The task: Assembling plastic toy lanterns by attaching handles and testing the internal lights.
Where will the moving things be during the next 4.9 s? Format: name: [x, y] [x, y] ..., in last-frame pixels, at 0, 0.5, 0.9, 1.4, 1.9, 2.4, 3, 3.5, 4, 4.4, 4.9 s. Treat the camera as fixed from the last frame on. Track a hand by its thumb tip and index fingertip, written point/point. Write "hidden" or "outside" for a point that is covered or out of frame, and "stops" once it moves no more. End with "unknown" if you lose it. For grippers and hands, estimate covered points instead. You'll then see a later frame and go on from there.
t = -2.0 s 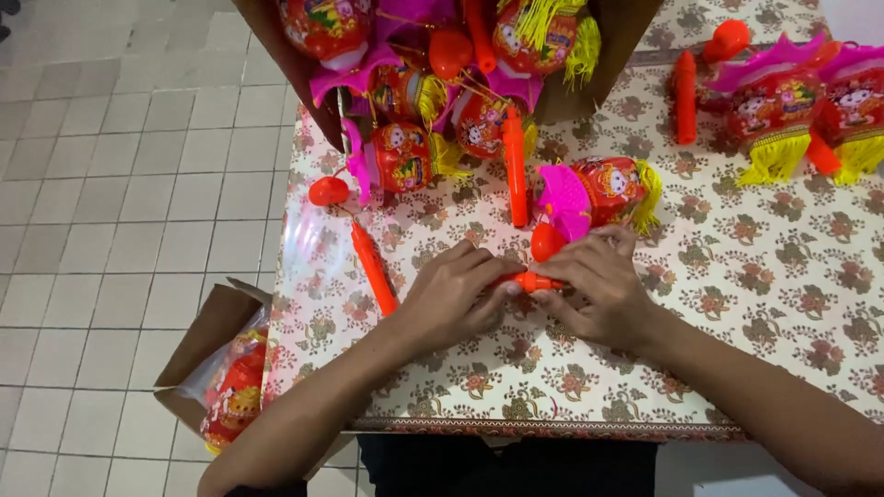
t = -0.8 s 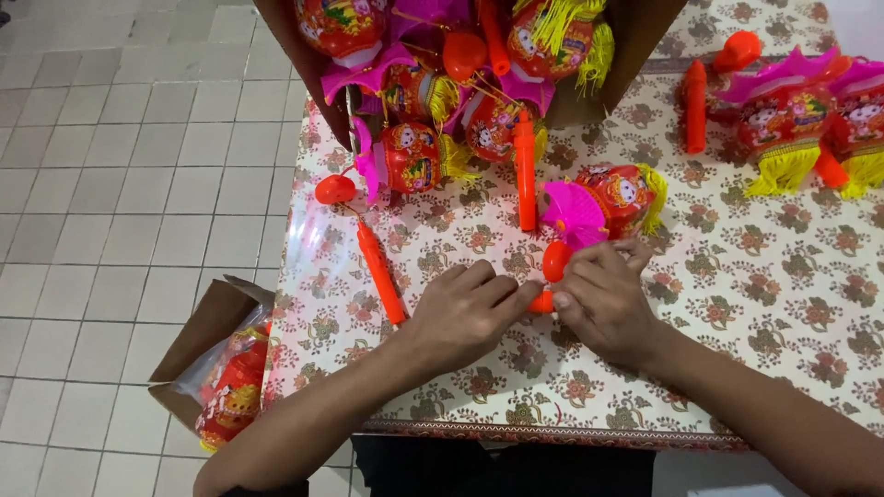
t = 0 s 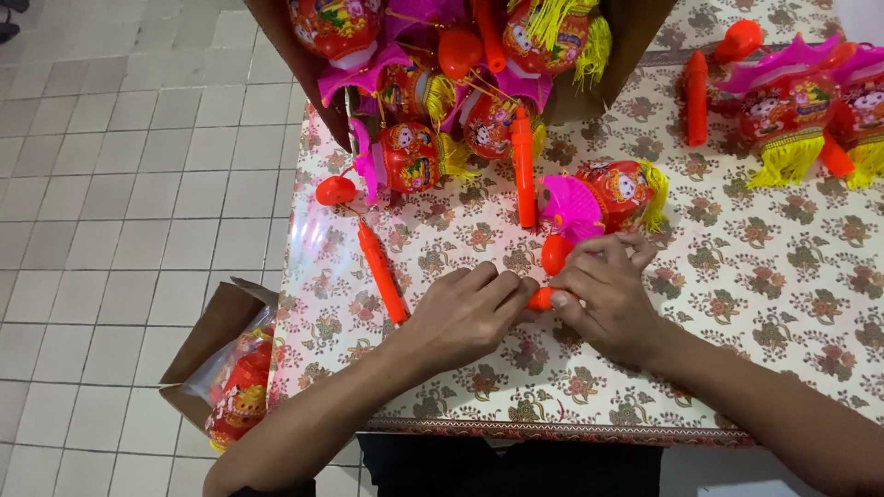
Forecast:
red toy lantern with pink roof and yellow fringe: [608, 197] [611, 175] [590, 187] [610, 200] [603, 212] [603, 212] [607, 204] [600, 205] [593, 223] [620, 181] [642, 191]
orange plastic handle tube: [536, 298] [491, 249] [466, 234] [470, 221] [465, 216] [475, 227] [482, 242] [464, 242] [468, 228] [489, 246] [520, 285]
left hand: [529, 310]/[526, 289] [499, 258]/[490, 246] [459, 241]/[480, 208] [465, 233]/[480, 201] [458, 230]/[471, 193] [460, 243]/[477, 212] [485, 258]/[497, 219] [485, 258]/[481, 243] [472, 238]/[486, 227] [505, 269]/[494, 239] [516, 301]/[518, 263]
right hand: [554, 295]/[549, 288] [677, 195]/[694, 174] [574, 235]/[605, 150] [584, 227]/[649, 168] [575, 246]/[638, 188] [574, 245]/[627, 195] [581, 236]/[637, 177] [581, 240]/[633, 172] [572, 266]/[626, 190] [609, 208]/[660, 153] [538, 297]/[544, 266]

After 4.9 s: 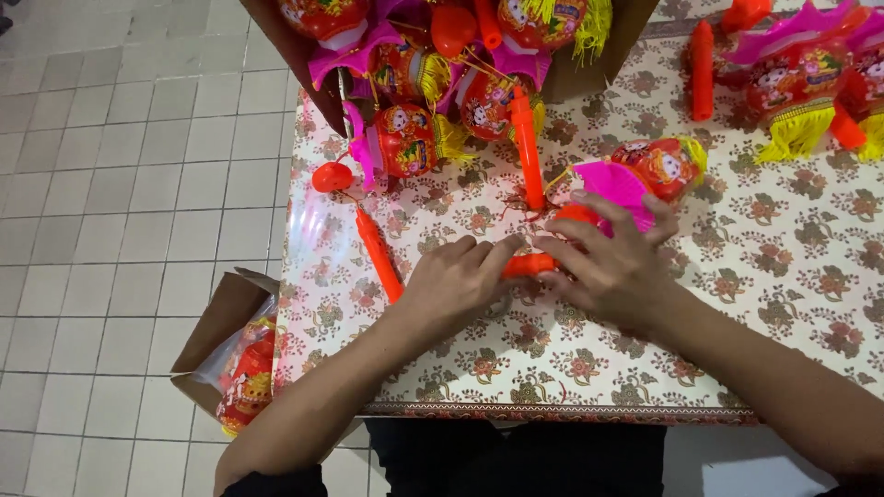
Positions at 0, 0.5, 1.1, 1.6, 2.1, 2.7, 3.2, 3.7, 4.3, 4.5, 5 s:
orange plastic handle tube: [519, 266] [530, 270] [520, 265] [520, 257] [516, 262] [521, 265] [519, 261] [524, 261] [522, 264] [515, 269] [499, 244]
left hand: [516, 283]/[517, 245] [517, 279]/[517, 263] [505, 274]/[509, 250] [502, 264]/[507, 247] [515, 265]/[510, 248] [514, 270]/[508, 250] [520, 274]/[516, 246] [497, 262]/[503, 257] [501, 274]/[505, 261] [516, 279]/[510, 259] [504, 253]/[492, 245]
right hand: [538, 279]/[544, 247] [538, 279]/[547, 253] [544, 270]/[555, 254] [540, 260]/[557, 242] [529, 261]/[546, 252] [548, 251]/[548, 249] [545, 252]/[553, 250] [540, 247]/[545, 249] [538, 248]/[543, 254] [535, 254]/[544, 257] [538, 248]/[552, 227]

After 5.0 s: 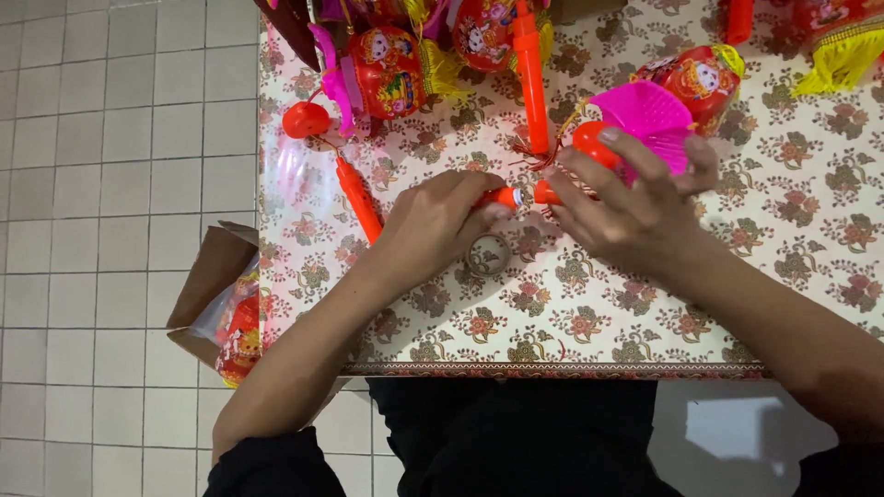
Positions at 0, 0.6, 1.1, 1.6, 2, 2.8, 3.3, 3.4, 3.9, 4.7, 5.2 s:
orange plastic handle tube: [499, 199] [517, 223] [493, 195] [493, 211] [480, 210] [446, 151] [460, 164] [460, 165] [478, 179] [517, 212] [532, 210]
blue and white battery: [522, 196] [542, 227] [505, 251] [496, 256] stops
blue and white battery: hidden hidden hidden hidden hidden [519, 222] [496, 240] [495, 240] [501, 248] stops
left hand: [504, 209]/[491, 199] [527, 234]/[516, 211] [504, 212]/[498, 185] [513, 233]/[517, 207] [519, 228]/[527, 225] [457, 157]/[453, 135] [475, 166]/[465, 148] [476, 166]/[467, 151] [483, 178]/[483, 166] [517, 219]/[523, 197] [528, 226]/[544, 190]
right hand: [541, 200]/[558, 176] [543, 232]/[559, 219] [533, 261]/[532, 247] [523, 247]/[539, 216] [533, 234]/[539, 227] [530, 234]/[530, 210] [513, 258]/[508, 251] [513, 258]/[502, 247] [593, 199]/[568, 209] [571, 202]/[587, 160] [594, 198]/[573, 173]

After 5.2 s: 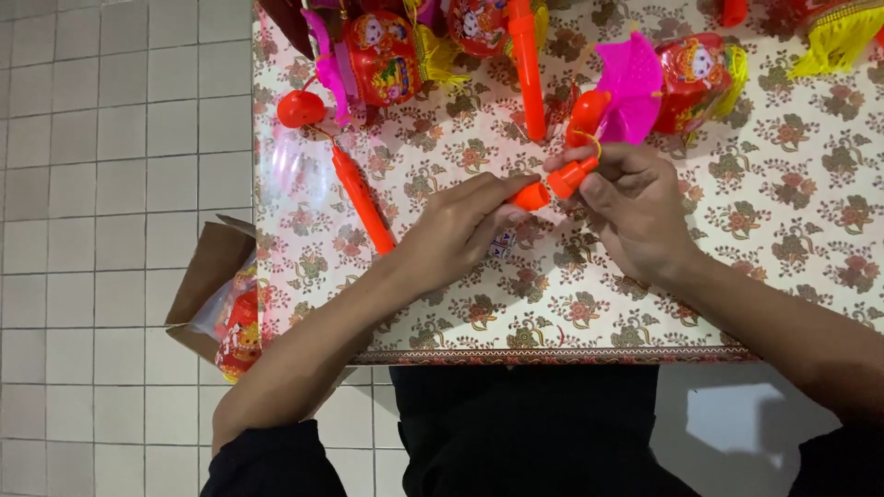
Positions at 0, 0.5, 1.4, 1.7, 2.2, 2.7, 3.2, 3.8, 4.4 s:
red toy lantern with pink roof and yellow fringe: [677, 84] [671, 94] [667, 96] [667, 96] [667, 96] [667, 96] [667, 96] [667, 96] [655, 110]
orange plastic handle tube: [526, 197] [531, 211] [538, 201] [525, 197] [527, 191] [531, 191] [533, 187] [531, 195] [477, 144]
left hand: [523, 213]/[538, 177] [519, 206]/[545, 190] [548, 222]/[551, 193] [532, 214]/[529, 173] [528, 211]/[510, 163] [527, 201]/[520, 185] [520, 206]/[528, 186] [503, 194]/[495, 206] [469, 159]/[475, 131]
right hand: [588, 183]/[566, 159] [563, 215]/[560, 176] [570, 201]/[570, 162] [572, 191]/[577, 152] [584, 177]/[589, 145] [583, 182]/[590, 147] [580, 185]/[586, 146] [563, 206]/[576, 169] [699, 83]/[692, 82]

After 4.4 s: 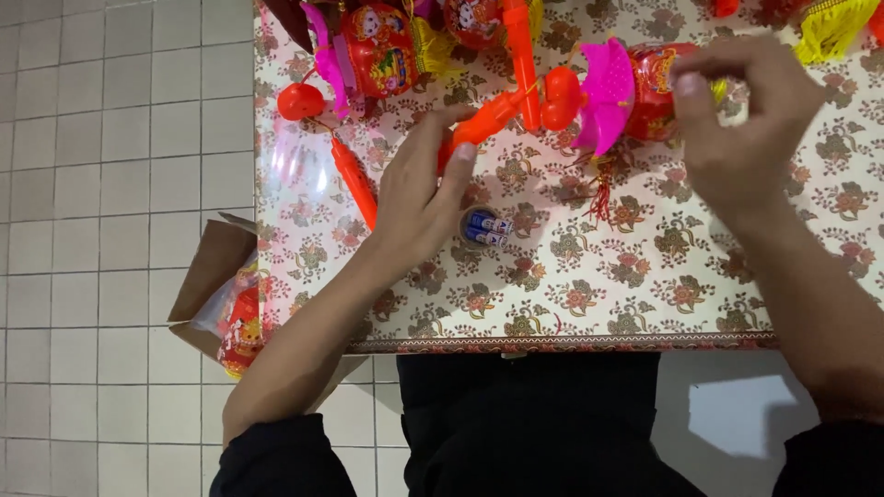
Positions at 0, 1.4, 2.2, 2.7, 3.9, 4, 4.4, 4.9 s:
red toy lantern with pink roof and yellow fringe: [646, 94] [519, 149] [487, 125] [465, 114] [498, 140] [487, 136] [515, 88] [549, 87]
orange plastic handle tube: [472, 131] [411, 127] [390, 128] [363, 126] [400, 152] [382, 147] [412, 89] [447, 93]
left hand: [464, 144]/[471, 119] [488, 190]/[443, 113] [483, 199]/[418, 107] [451, 192]/[393, 101] [498, 214]/[437, 123] [476, 203]/[417, 107] [505, 159]/[446, 64] [537, 152]/[474, 53]
right hand: [691, 69]/[684, 68] [541, 221]/[550, 120] [539, 215]/[546, 203] [524, 247]/[522, 239] [544, 219]/[537, 243] [542, 227]/[539, 249] [565, 192]/[552, 188] [563, 176]/[559, 223]

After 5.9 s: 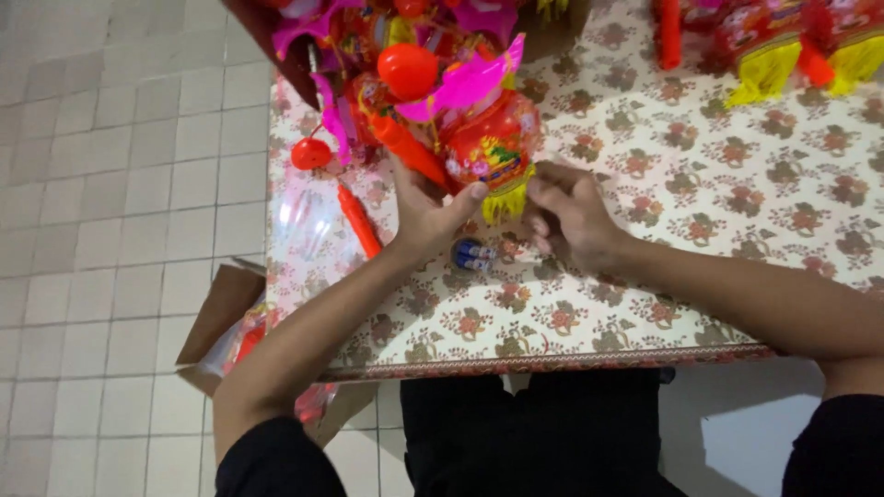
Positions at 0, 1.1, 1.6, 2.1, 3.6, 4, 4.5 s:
red toy lantern with pink roof and yellow fringe: [486, 135] [479, 117] [496, 133] [487, 125] [483, 128] [471, 117] [487, 129]
orange plastic handle tube: [412, 152] [405, 133] [421, 139] [416, 139] [419, 155] [405, 148] [420, 158]
left hand: [485, 184]/[427, 124] [462, 163]/[404, 107] [463, 183]/[409, 121] [489, 172]/[424, 102] [498, 182]/[419, 113] [483, 175]/[411, 115] [506, 184]/[423, 116]
right hand: [529, 179]/[533, 199] [527, 184]/[522, 199] [525, 200]/[526, 211] [505, 197]/[499, 205] [506, 222]/[502, 202] [501, 214]/[505, 236] [509, 194]/[510, 199]

